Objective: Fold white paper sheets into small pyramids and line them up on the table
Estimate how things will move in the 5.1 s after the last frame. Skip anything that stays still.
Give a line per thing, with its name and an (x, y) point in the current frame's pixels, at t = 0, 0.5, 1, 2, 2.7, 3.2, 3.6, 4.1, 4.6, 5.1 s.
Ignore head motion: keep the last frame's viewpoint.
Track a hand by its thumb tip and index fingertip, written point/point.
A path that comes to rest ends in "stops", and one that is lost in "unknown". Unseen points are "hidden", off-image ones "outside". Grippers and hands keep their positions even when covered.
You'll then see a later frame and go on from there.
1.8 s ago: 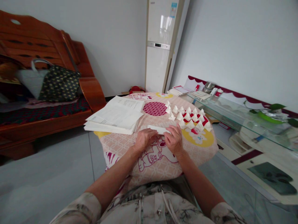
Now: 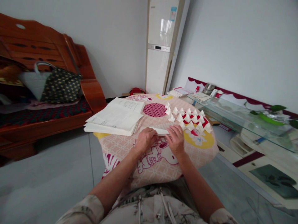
white printed paper sheet: (160, 131) (162, 126) (160, 123) (157, 128) (152, 129) (152, 130) (152, 131) (152, 131) (154, 125) (158, 124)
left hand: (156, 135)/(157, 136) (150, 129)/(150, 131) (149, 127)/(147, 131) (152, 131)/(150, 120) (159, 133)/(157, 137) (158, 133)/(158, 134) (156, 130)/(156, 137) (156, 130)/(154, 138) (156, 133)/(152, 140) (160, 138)/(161, 135)
right hand: (168, 134)/(167, 129) (173, 133)/(179, 123) (172, 133)/(177, 122) (165, 136)/(164, 126) (158, 140)/(160, 127) (158, 141)/(160, 127) (158, 141)/(158, 127) (158, 141)/(159, 127) (157, 141)/(162, 125) (159, 126)/(162, 116)

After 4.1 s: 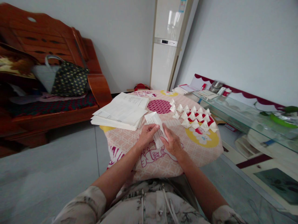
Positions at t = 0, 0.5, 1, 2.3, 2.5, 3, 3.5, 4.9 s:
white printed paper sheet: (156, 127) (158, 121) (162, 120) (159, 149) (159, 149) (159, 149) (159, 150) (157, 151)
left hand: (160, 126)/(158, 134) (160, 129)/(155, 136) (164, 134)/(165, 131) (165, 126)/(161, 129) (166, 126)/(162, 129) (166, 126)/(163, 128) (167, 126)/(163, 128) (163, 123)/(160, 126)
right hand: (161, 137)/(163, 123) (161, 136)/(167, 121) (164, 122)/(167, 113) (166, 129)/(167, 131) (165, 129)/(168, 131) (165, 128)/(169, 131) (165, 127)/(168, 130) (172, 132)/(172, 129)

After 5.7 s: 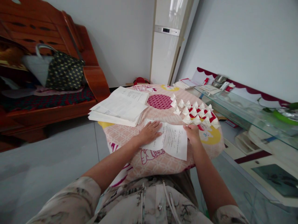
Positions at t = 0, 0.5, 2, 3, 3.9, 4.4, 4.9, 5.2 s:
white printed paper sheet: (167, 139) (169, 139) (180, 142) (182, 137) stops
torn half of white paper: hidden hidden (156, 136) (154, 136) (131, 114) stops
left hand: (161, 133)/(162, 125) (160, 133)/(161, 125) (161, 132)/(161, 125) (151, 127)/(151, 115) (128, 107)/(127, 101) (143, 111)/(138, 109) (133, 106)/(132, 109) (129, 105)/(130, 110)
right hand: (184, 126)/(187, 131) (185, 127)/(188, 132) (185, 144)/(183, 138) (187, 141)/(186, 137) stops

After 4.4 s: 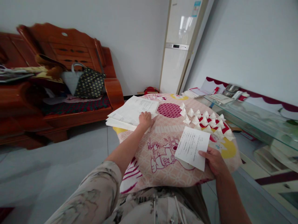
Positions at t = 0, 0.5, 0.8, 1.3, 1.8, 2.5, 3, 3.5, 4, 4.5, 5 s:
white printed paper sheet: (192, 147) (192, 148) (192, 148) (192, 148) (182, 143) (176, 141) (175, 139) (175, 135) stops
left hand: (153, 119)/(149, 116) (144, 113)/(144, 116) (141, 112)/(142, 117) (142, 112)/(143, 115) (168, 128)/(167, 120) (172, 159)/(179, 142) (170, 150)/(175, 148) (167, 133)/(162, 136) (164, 133)/(163, 136) stops
right hand: (199, 151)/(196, 147) (198, 152)/(196, 147) (198, 152)/(196, 147) (198, 151)/(196, 147) (189, 147)/(187, 144) (180, 141)/(179, 136) (183, 150)/(181, 140) (183, 136)/(183, 138) (182, 134)/(183, 137) (182, 135)/(183, 130) (182, 134)/(183, 129)

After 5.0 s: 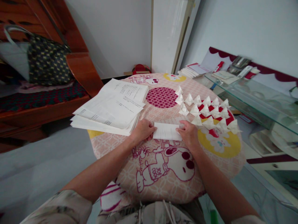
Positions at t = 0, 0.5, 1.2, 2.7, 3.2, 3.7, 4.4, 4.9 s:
left hand: (156, 129)/(153, 134) (156, 129)/(153, 134) (156, 128)/(153, 135) (165, 129)/(170, 128) (168, 142)/(168, 131) (168, 147)/(169, 132) (167, 152)/(167, 131) (167, 151)/(168, 131)
right hand: (177, 129)/(179, 122) (177, 129)/(178, 122) (177, 128)/(178, 123) (177, 128)/(176, 127) (177, 128)/(176, 128) (175, 128)/(171, 128) (173, 138)/(171, 139) (175, 134)/(173, 135)

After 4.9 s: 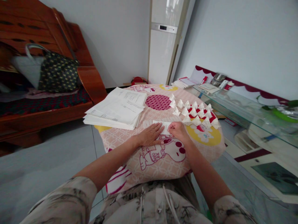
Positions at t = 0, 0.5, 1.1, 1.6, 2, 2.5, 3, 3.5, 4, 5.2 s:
white printed paper sheet: (164, 128) (162, 127) (164, 125) (165, 126) (166, 125) (165, 124) (166, 120) (168, 119) (162, 122) (162, 135)
left hand: (163, 144)/(164, 128) (154, 132)/(148, 136) (161, 130)/(160, 131) (163, 128)/(163, 128) (160, 126)/(160, 127) (160, 127)/(161, 128) (150, 118)/(152, 117) (159, 122)/(157, 119) (155, 117)/(152, 119) (154, 141)/(160, 143)
right hand: (170, 130)/(169, 131) (169, 132)/(167, 133) (172, 127)/(170, 127) (168, 128)/(165, 131) (175, 125)/(171, 127) (167, 126)/(164, 129) (175, 123)/(173, 124) (177, 122)/(177, 121) (169, 127)/(171, 128) (171, 141)/(166, 142)

